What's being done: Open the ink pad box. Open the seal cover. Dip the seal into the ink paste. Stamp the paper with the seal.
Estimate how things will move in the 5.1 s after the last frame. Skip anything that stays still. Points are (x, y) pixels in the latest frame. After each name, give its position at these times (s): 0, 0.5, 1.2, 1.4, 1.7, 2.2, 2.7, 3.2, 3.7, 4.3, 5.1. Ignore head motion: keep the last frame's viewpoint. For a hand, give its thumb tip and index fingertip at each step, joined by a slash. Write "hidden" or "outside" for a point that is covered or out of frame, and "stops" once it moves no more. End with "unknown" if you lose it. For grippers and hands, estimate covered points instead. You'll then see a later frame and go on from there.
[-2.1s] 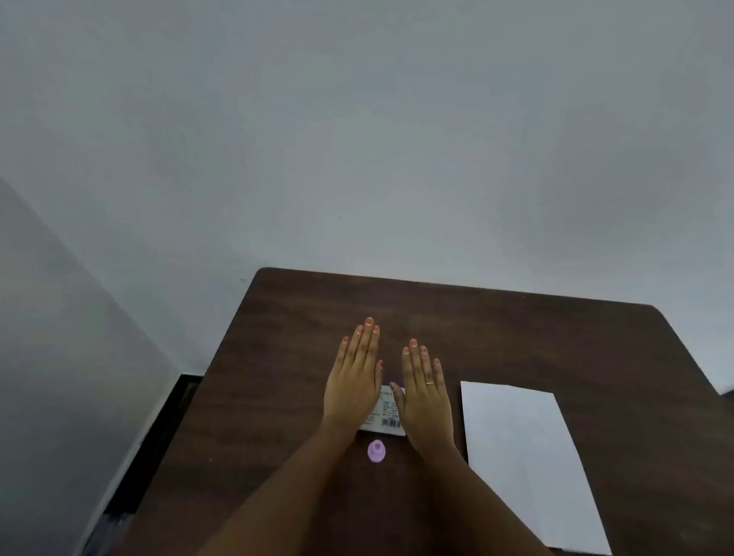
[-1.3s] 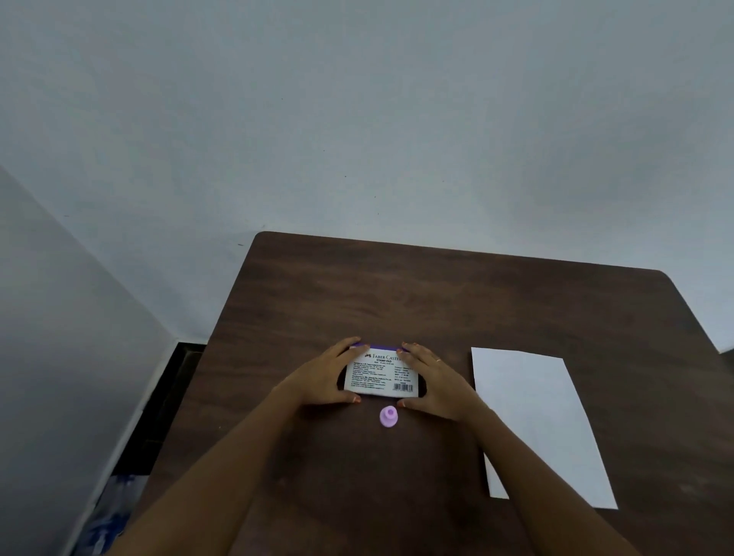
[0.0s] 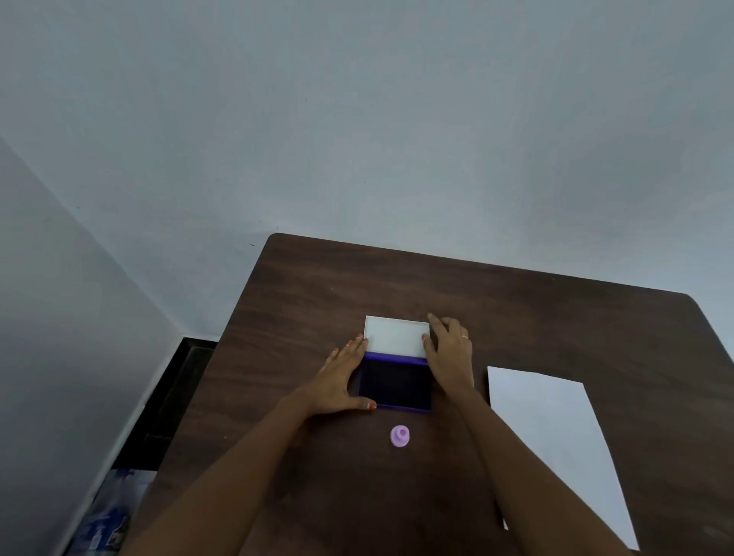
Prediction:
small pink seal stamp: (400, 436) (400, 436) (414, 423) (418, 426) (423, 420) (450, 408) (420, 386) (378, 367) (377, 370) (396, 361) (545, 375)
round seal cap with yellow smiley: hidden hidden (402, 425) (407, 429) (394, 420) (392, 442) stops
left hand: (378, 402)/(366, 335) (368, 401)/(377, 385) (409, 436)/(409, 409) (413, 436)/(413, 416) (401, 428)/(398, 411) (399, 453)/(400, 423) (382, 406)/(358, 362) (387, 405)/(361, 351) (384, 404)/(361, 351) (377, 390)/(352, 345) (533, 452)/(527, 404)
right hand: (427, 334)/(433, 315) (387, 419)/(391, 404) (416, 422)/(408, 420) (419, 423)/(411, 423) (426, 423)/(421, 414) (449, 414)/(441, 401) (426, 382)/(427, 378) (375, 363)/(380, 359) (373, 368)/(378, 359) (399, 355)/(399, 354) (555, 375)/(547, 370)

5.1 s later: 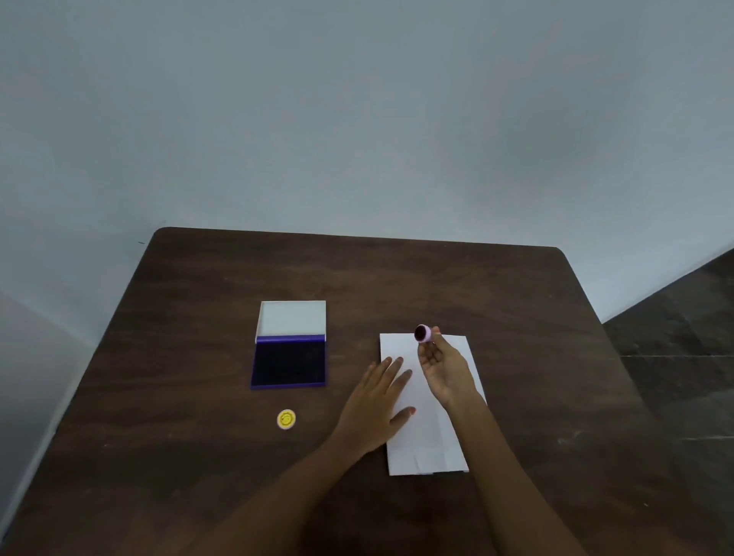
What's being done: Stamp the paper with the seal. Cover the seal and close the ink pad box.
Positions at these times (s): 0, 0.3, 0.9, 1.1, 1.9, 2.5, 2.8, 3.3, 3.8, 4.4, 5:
small pink seal stamp: (423, 334) (416, 334) (396, 336) (393, 339) (392, 340) (417, 337) (433, 333) (434, 336) (428, 336) (395, 333) (310, 392)
left hand: (415, 403)/(411, 362) (433, 417)/(423, 364) (434, 418)/(420, 367) (434, 417)/(418, 368) (433, 425)/(413, 385) (433, 418)/(423, 365) (433, 416)/(422, 365) (431, 413)/(421, 364) (428, 411)/(418, 363) (344, 389)/(343, 362) (287, 427)/(294, 394)
right hand: (430, 332)/(423, 329) (423, 331)/(417, 330) (390, 333)/(396, 330) (386, 335)/(391, 335) (383, 338)/(388, 336) (424, 334)/(420, 333) (438, 332)/(431, 332) (440, 335)/(428, 336) (433, 334)/(422, 336) (402, 330)/(394, 330) (316, 391)/(312, 384)

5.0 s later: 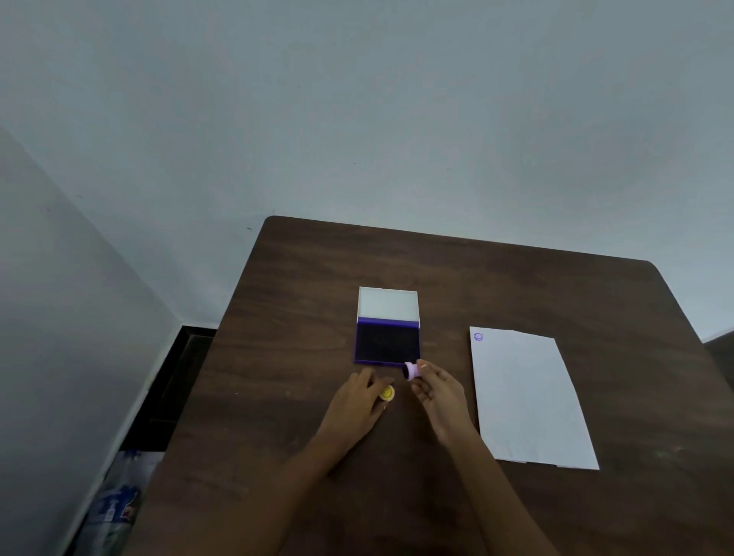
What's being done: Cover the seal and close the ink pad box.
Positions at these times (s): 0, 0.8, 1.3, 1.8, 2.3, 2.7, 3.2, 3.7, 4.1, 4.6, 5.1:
purple ink pad box with white lid: (388, 324) (388, 324) (388, 324) (388, 324) (388, 324) (388, 324) (389, 326) (391, 324) (390, 340) stops
small pink seal stamp: (412, 370) (398, 373) (404, 376) (403, 381) (392, 388) stops
round seal cap with yellow smiley: (387, 393) (389, 383) (393, 379) (393, 386) hidden hidden hidden hidden hidden hidden hidden
left hand: (388, 399)/(393, 372) (384, 380)/(394, 373) (392, 378)/(400, 370) (398, 387)/(399, 375) (345, 354)/(353, 348) (350, 320)/(349, 308) (356, 305)/(354, 298) (359, 301)/(356, 291) (362, 336)/(359, 326) (357, 357)/(361, 351) (373, 338)/(367, 323)
right hand: (418, 369)/(413, 363) (404, 372)/(404, 366) (395, 369)/(401, 368) (397, 376)/(404, 370) (384, 389)/(388, 380) (425, 324)/(425, 320) (425, 311)/(421, 305) (423, 299)/(424, 297) (420, 344)/(419, 334) (416, 364)/(414, 354) (421, 352)/(420, 338)

